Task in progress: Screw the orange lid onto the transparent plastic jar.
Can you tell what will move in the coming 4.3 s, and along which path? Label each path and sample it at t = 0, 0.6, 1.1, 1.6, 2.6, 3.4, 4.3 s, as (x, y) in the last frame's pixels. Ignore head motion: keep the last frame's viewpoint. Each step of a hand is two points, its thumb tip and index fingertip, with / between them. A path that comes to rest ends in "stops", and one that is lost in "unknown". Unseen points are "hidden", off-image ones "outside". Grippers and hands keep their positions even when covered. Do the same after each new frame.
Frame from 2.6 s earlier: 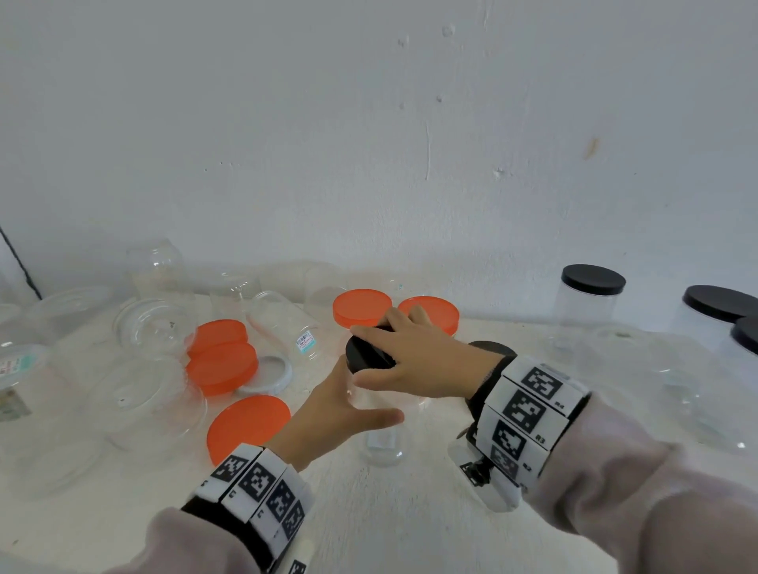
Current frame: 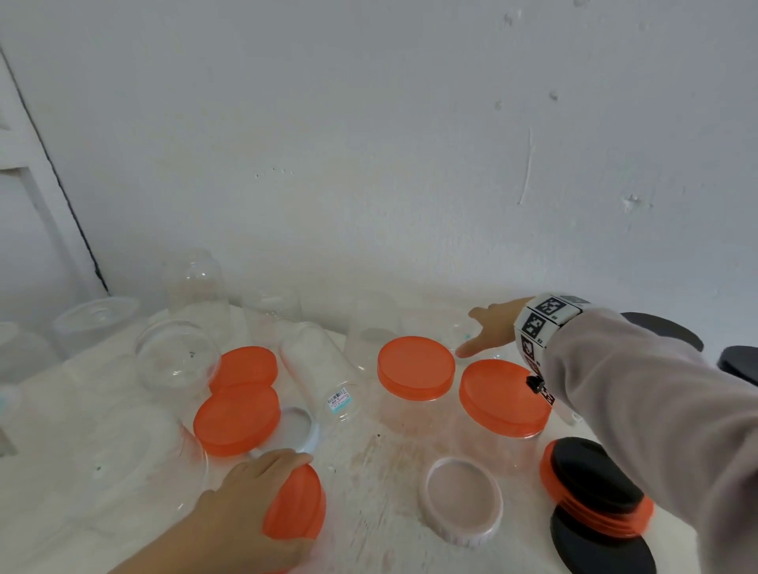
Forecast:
orange lid: hidden hidden (288, 522) (224, 546) outside outside outside
short transparent plastic jar: (464, 331) (474, 315) (487, 296) (420, 375) (354, 532) outside outside

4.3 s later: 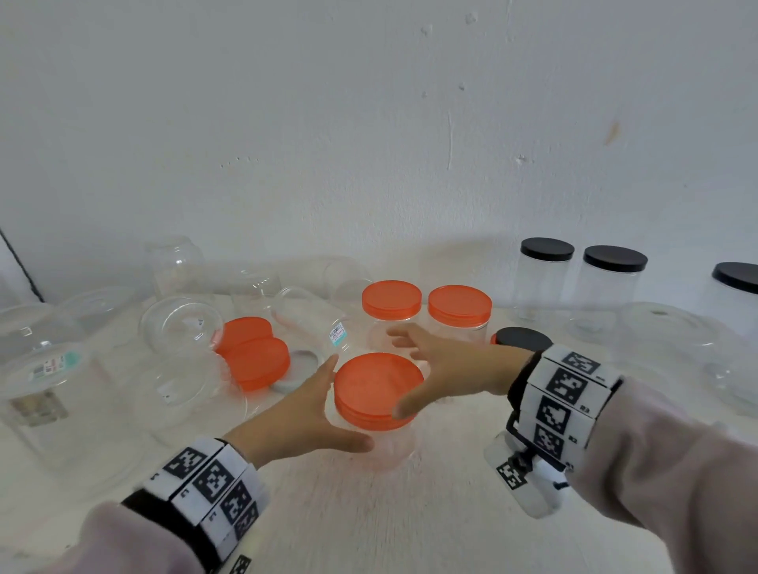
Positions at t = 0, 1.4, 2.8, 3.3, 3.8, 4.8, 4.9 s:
left hand: (376, 447)/(346, 351) (380, 447)/(367, 372) stops
right hand: (389, 415)/(384, 331) (343, 419)/(369, 358) (342, 412)/(360, 353) (345, 412)/(360, 354) (342, 418)/(347, 359) (339, 416)/(359, 355) (341, 417)/(358, 354)

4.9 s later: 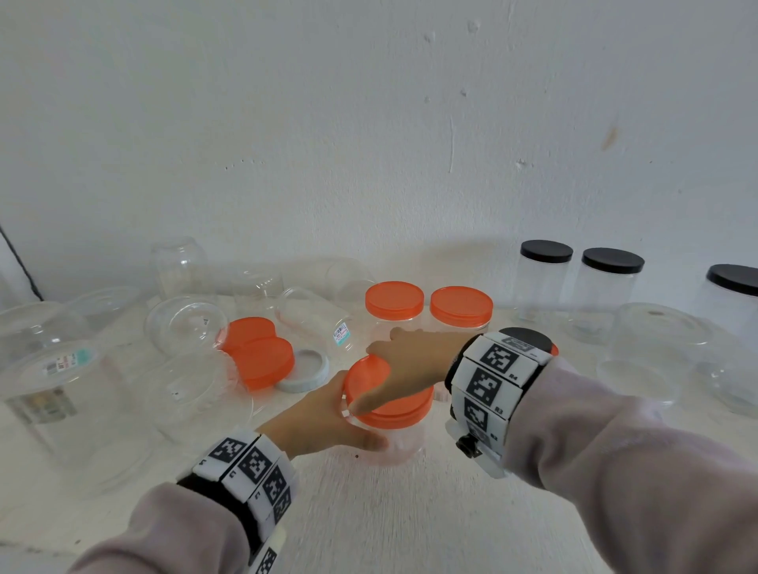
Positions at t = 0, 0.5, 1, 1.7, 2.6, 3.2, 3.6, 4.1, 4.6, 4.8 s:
orange lid: (388, 389) (388, 389) (388, 390) (386, 394) (392, 391) (404, 383) (454, 254) (445, 240) (443, 268) (443, 270)
short transparent plastic jar: (388, 434) (388, 434) (388, 434) (389, 438) (395, 434) (409, 419) (465, 285) (444, 260) (444, 283) (444, 284)
left hand: (389, 446)/(373, 372) (390, 445)/(373, 371) (390, 449)/(372, 372) (390, 450)/(374, 374) (390, 454)/(371, 361) (406, 444)/(385, 350) (455, 301)/(424, 234) (453, 273)/(417, 221) (455, 278)/(411, 258) (453, 278)/(412, 260)
right hand: (349, 414)/(363, 352) (351, 423)/(362, 357) (353, 424)/(364, 356) (358, 425)/(369, 359) (401, 399)/(396, 333) (615, 315)/(637, 292) (610, 320)/(629, 299) stops

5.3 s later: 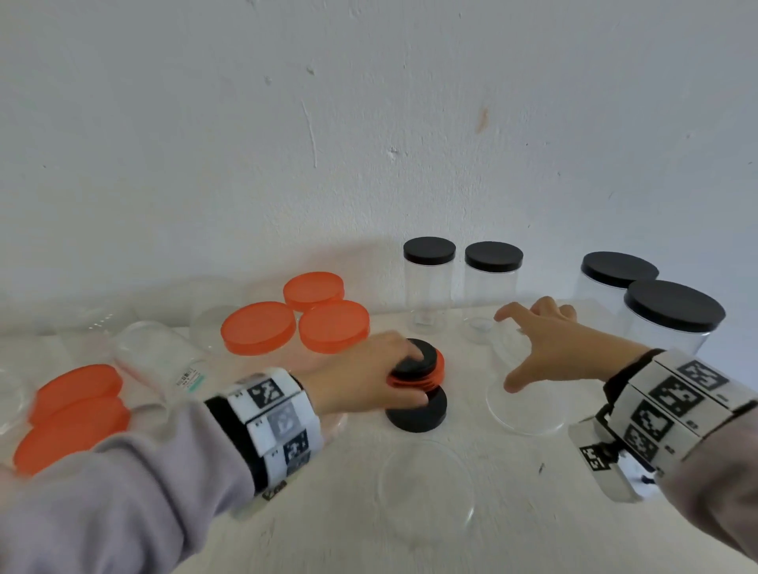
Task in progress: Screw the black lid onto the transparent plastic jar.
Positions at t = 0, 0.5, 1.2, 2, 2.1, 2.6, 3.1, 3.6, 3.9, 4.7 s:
clear plastic lid: (426, 488) (430, 493) (204, 406) (247, 390) (262, 391) (310, 407) (302, 416) (297, 422) stops
wide transparent plastic jar: (531, 373) (485, 353) (353, 390) (306, 451) (309, 452) (313, 459) (310, 468) (306, 488) stops
left hand: (428, 396)/(421, 369) (447, 555)/(450, 451) (223, 381)/(232, 361) (275, 420)/(239, 338) (293, 427)/(249, 338) (340, 451)/(297, 349) (324, 487)/(260, 355) (313, 504)/(289, 393) stops
right hand: (501, 391)/(491, 318) (480, 362)/(506, 304) (365, 415)/(377, 390) (329, 521)/(325, 396) (327, 516)/(316, 395) (323, 509)/(306, 394) (333, 493)/(311, 376) (281, 490)/(246, 390) (282, 490)/(242, 416) (283, 498)/(240, 406)

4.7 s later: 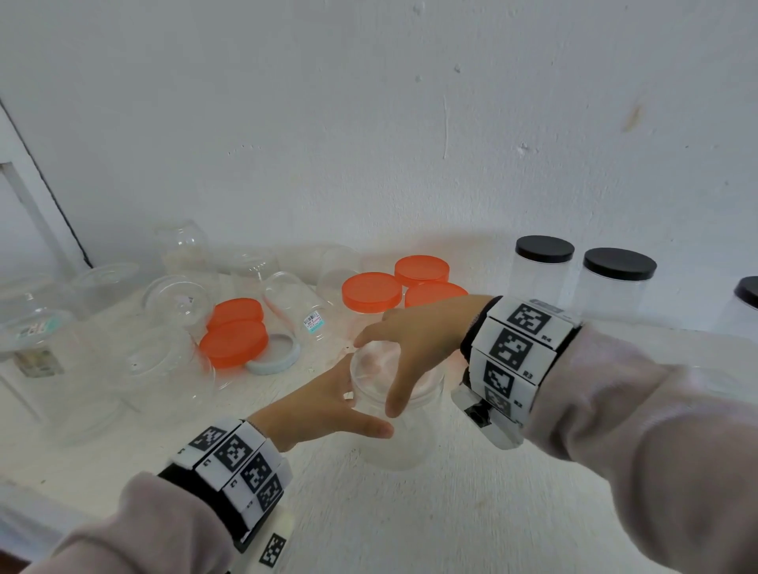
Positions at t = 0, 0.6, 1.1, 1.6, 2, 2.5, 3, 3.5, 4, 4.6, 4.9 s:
right hand: (381, 414)/(354, 342) (396, 417)/(351, 350) (357, 407)/(368, 339) (352, 400)/(368, 339) (353, 403)/(365, 342) (356, 396)/(369, 342) (362, 400)/(372, 343) (368, 412)/(353, 343) (375, 414)/(355, 339) (364, 403)/(358, 334) (362, 399)/(360, 335)

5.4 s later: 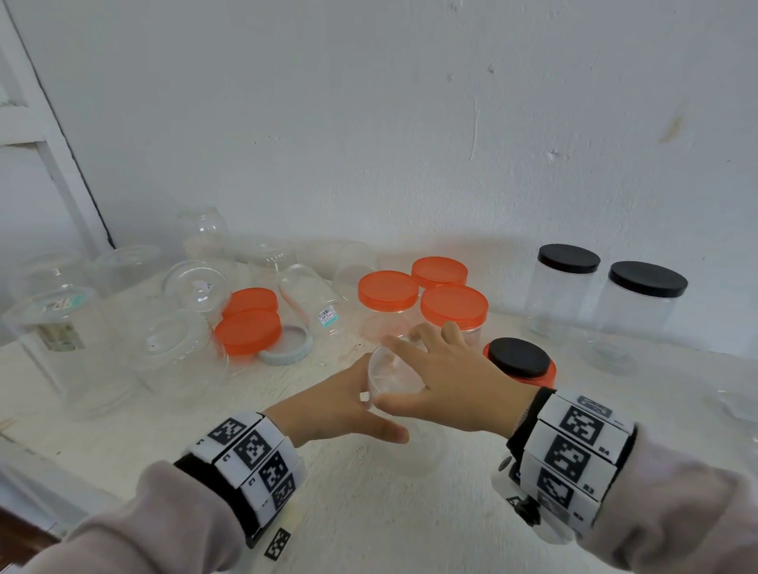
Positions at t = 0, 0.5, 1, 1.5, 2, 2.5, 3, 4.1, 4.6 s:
clear plastic lid: (410, 374) (400, 368) (398, 353) (395, 351) (340, 292) (313, 270) (313, 273) hidden (312, 267)
wide transparent plastic jar: (409, 428) (395, 415) (391, 393) (388, 389) (337, 323) (312, 294) (310, 299) hidden (307, 296)
tall transparent jar with a small label: (310, 301) (310, 301) (310, 301) (310, 296) (294, 255) (250, 216) (246, 229) (326, 243) (360, 318)
left hand: (412, 433)/(405, 343) (384, 427)/(399, 351) (335, 288)/(306, 272) (335, 290)/(287, 284) (311, 239)/(275, 247) (275, 229)/(214, 206) (260, 222)/(237, 226) (331, 239)/(334, 247) (371, 326)/(355, 296)
right hand: (372, 395)/(379, 333) (375, 396)/(379, 329) (375, 395)/(387, 329) (384, 418)/(384, 329) (331, 334)/(346, 274) (303, 309)/(325, 252) (304, 298)/(330, 260) (487, 338)/(521, 322) (484, 359)/(520, 347)

